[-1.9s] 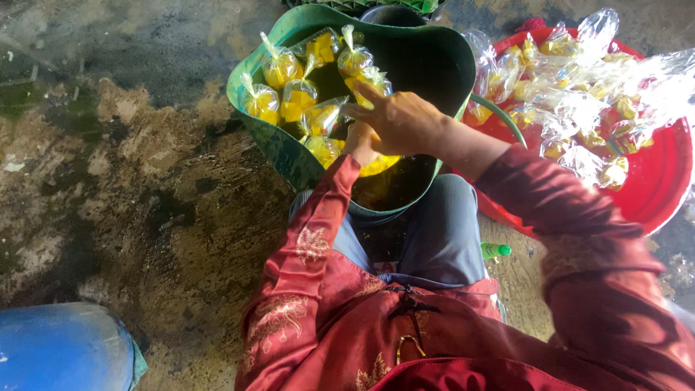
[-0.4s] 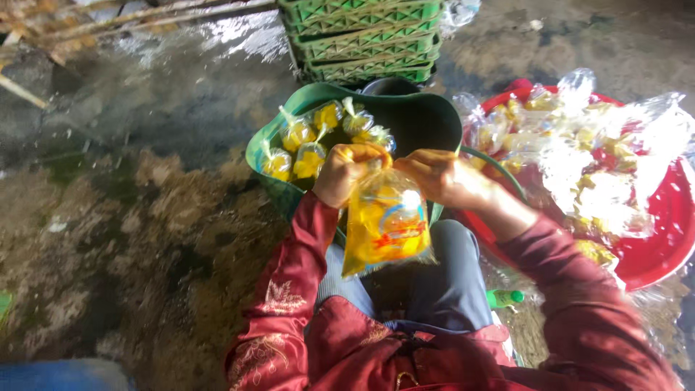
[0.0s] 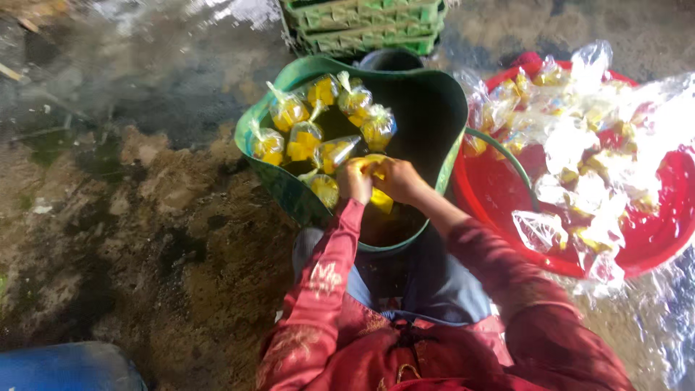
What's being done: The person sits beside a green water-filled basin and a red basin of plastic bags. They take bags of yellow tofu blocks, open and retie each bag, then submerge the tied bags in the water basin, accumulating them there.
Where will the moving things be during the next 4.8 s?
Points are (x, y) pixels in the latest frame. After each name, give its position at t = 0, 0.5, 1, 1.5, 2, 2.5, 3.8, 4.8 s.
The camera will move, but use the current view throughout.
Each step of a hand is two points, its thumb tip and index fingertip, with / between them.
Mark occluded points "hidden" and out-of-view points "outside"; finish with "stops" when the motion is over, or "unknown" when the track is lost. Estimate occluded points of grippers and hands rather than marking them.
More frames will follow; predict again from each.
clear plastic bag of yellow tofu: (377, 193) (369, 183) (372, 177) (370, 177) (369, 179) (387, 172) (338, 223) (338, 223)
clear plastic bag of yellow tofu: hidden hidden hidden hidden hidden hidden (548, 223) (495, 234)
left hand: (376, 158)/(372, 156) (372, 177)/(368, 178) (374, 181)/(368, 170) (371, 177)/(366, 163) (359, 176)/(356, 166) (379, 180)/(381, 174) (519, 218)/(512, 197) (481, 231)/(487, 219)
right hand: (371, 175)/(375, 168) (368, 181)/(365, 176) (368, 186)/(367, 180) (372, 180)/(372, 175) (368, 177)/(373, 189) (374, 179)/(370, 186) (529, 221)/(534, 216) (492, 235)/(491, 214)

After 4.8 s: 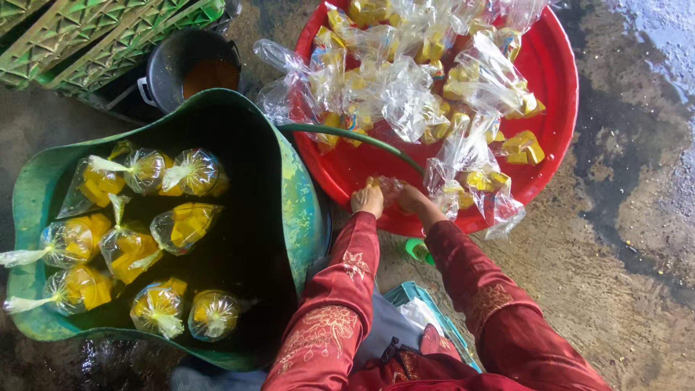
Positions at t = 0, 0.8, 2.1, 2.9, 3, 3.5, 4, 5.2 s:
clear plastic bag of yellow tofu: (389, 193) (380, 160) (439, 228) (452, 221) (458, 220) (507, 229) (449, 162) (255, 247)
left hand: (377, 194)/(377, 176) (366, 136)/(362, 118) (380, 201)/(409, 186) (409, 194)/(439, 194) (424, 195)/(455, 191) (484, 212)/(478, 176) (307, 154)/(315, 149) (232, 251)/(238, 249)
right hand: (383, 203)/(372, 180) (381, 140)/(383, 139) (559, 283)/(550, 262) (545, 262)/(546, 251) (547, 268)/(559, 247) (546, 236)/(522, 204) (505, 160)/(453, 148) (243, 238)/(240, 236)

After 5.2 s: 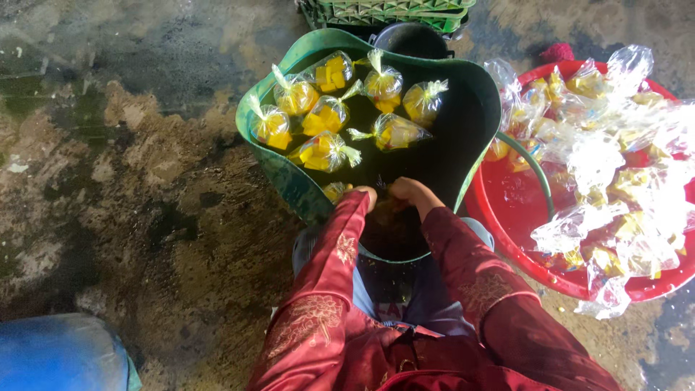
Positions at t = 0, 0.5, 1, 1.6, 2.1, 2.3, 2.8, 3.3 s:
clear plastic bag of yellow tofu: (382, 206) (381, 198) (388, 191) (388, 184) (388, 186) (389, 160) (423, 253) (392, 194)
left hand: (364, 197)/(365, 200) (361, 164)/(361, 163) (388, 182)/(366, 138) (397, 158)/(404, 151) (403, 162)/(397, 154) (431, 159)/(428, 158) (432, 182)/(437, 186) (390, 158)/(385, 154)
right hand: (384, 193)/(377, 191) (390, 162)/(382, 157) (375, 167)/(381, 159) (418, 161)/(417, 157) (439, 150)/(446, 166) (442, 186)/(435, 193) (430, 202)/(431, 182) (397, 179)/(397, 166)

